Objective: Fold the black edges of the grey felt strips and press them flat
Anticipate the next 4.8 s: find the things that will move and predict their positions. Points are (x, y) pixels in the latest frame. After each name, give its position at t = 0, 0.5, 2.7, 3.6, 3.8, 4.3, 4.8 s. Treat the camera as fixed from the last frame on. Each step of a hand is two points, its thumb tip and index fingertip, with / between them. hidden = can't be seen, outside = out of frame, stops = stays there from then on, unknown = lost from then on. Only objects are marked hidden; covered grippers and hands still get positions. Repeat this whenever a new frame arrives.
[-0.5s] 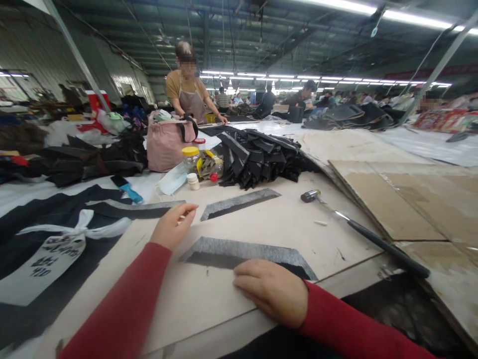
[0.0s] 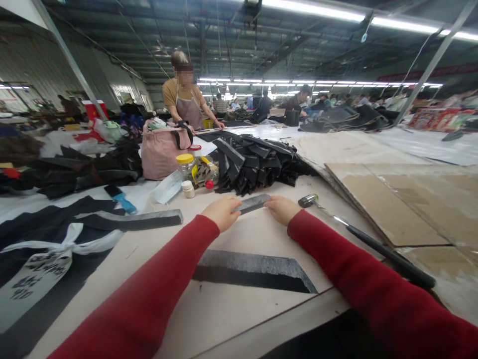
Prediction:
grey felt strip with black edge: (251, 204) (227, 210) (238, 211) stops
left hand: (239, 212)/(243, 208) (263, 198)/(263, 198) outside (146, 305)/(158, 277) (164, 324)/(174, 287) (238, 339)/(236, 305) (313, 357)/(307, 322)
right hand: (271, 209)/(264, 210) (271, 207)/(263, 206) (269, 212)/(265, 208) (270, 220)/(265, 217) (240, 312)/(236, 312) outside outside/(462, 338)

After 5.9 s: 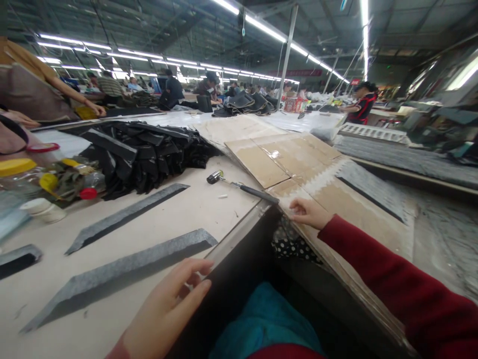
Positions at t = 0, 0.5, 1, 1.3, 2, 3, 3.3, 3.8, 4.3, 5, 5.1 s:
light blue face mask: (11, 217) (11, 217) (11, 217) (11, 217) (11, 217) outside outside outside outside outside outside
right hand: (292, 218)/(291, 213) (289, 186)/(286, 185) (133, 225)/(136, 230) (69, 260)/(63, 266) (23, 260)/(30, 262) outside outside outside outside outside (15, 269)/(29, 268)

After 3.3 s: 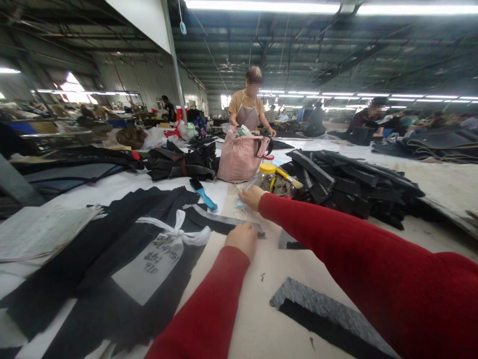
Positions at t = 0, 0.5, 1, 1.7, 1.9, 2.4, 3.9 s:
light blue face mask: (243, 196) (235, 187) (226, 191) (235, 187) stops
left hand: (256, 236)/(256, 239) (256, 236)/(256, 239) (257, 235)/(257, 238) (254, 230)/(257, 230) (255, 231)/(257, 232) (243, 222)/(243, 223) unknown
right hand: (247, 200)/(242, 198) (244, 185)/(243, 186) (231, 191)/(228, 187) (268, 233)/(260, 232) (268, 239)/(266, 240) (268, 244)/(267, 246) (329, 268)/(305, 331)

